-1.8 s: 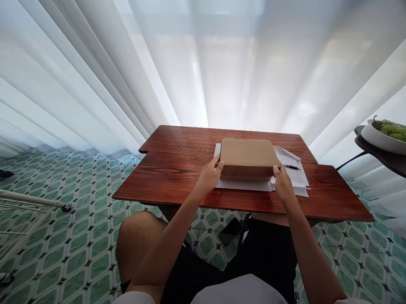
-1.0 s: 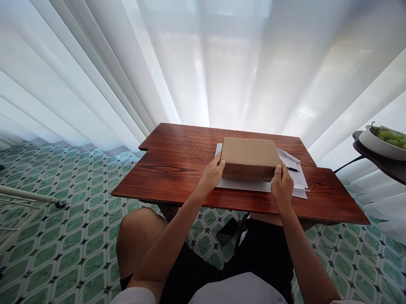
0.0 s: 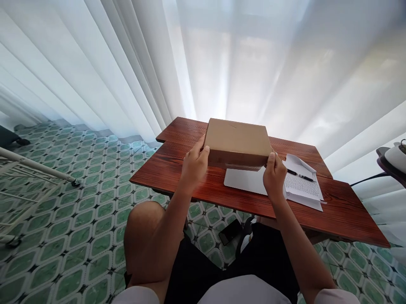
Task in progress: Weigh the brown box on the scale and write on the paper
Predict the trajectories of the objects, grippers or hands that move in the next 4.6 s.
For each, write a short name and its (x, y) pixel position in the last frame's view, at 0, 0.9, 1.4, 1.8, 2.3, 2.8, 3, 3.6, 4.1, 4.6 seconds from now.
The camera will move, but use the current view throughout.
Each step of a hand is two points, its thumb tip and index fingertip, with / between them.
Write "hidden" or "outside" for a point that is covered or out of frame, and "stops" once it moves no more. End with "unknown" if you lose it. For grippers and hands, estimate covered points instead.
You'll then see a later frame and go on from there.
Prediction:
brown cardboard box: (237, 143) (199, 147) (198, 149) (197, 151) (194, 153) stops
left hand: (206, 146)/(207, 134) (169, 144)/(170, 137) (172, 145)/(170, 141) (175, 149)/(167, 147) (173, 153)/(167, 153) (206, 153)/(208, 143) (238, 170)/(238, 167) (265, 209)/(259, 213) (268, 212)/(262, 216) (296, 210)/(303, 200)
right hand: (273, 153)/(261, 158) (229, 153)/(223, 150) (226, 155)/(221, 155) (221, 158)/(219, 154) (218, 158)/(217, 153) (236, 167)/(231, 167) (254, 176)/(249, 183) (289, 197)/(286, 211) (316, 193)/(318, 206) (305, 179)/(304, 173)

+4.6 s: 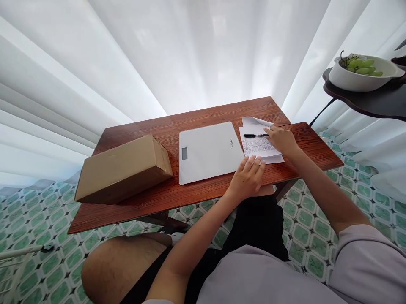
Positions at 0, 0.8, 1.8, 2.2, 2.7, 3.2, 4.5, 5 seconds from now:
black pen: (257, 136) (270, 140) (270, 145) (269, 146) (269, 145) (270, 146) (297, 141) (262, 135)
right hand: (266, 137)/(265, 131) (264, 134)/(262, 133) (251, 144)/(258, 152) (251, 144)/(258, 152) (252, 144)/(258, 152) (252, 144)/(259, 152) (281, 127)/(279, 136) (270, 137)/(271, 131)

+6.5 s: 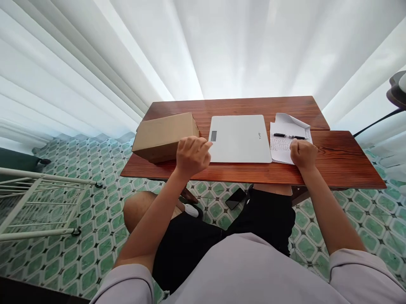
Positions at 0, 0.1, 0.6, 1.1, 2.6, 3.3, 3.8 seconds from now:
brown cardboard box: (165, 137) (165, 137) (165, 137) (165, 137) (164, 127) (197, 112) (233, 115)
left hand: (205, 150)/(211, 145) (192, 146)/(198, 141) (166, 145)/(170, 138) (125, 139)/(123, 131) (132, 136)/(137, 130) (157, 133)/(165, 117) (192, 133)/(201, 116)
right hand: (293, 141)/(293, 152) (291, 143)/(293, 153) (291, 148)/(296, 157) (214, 129)/(214, 127) (191, 127)/(194, 122) (236, 118)/(233, 116) (270, 120)/(265, 120)

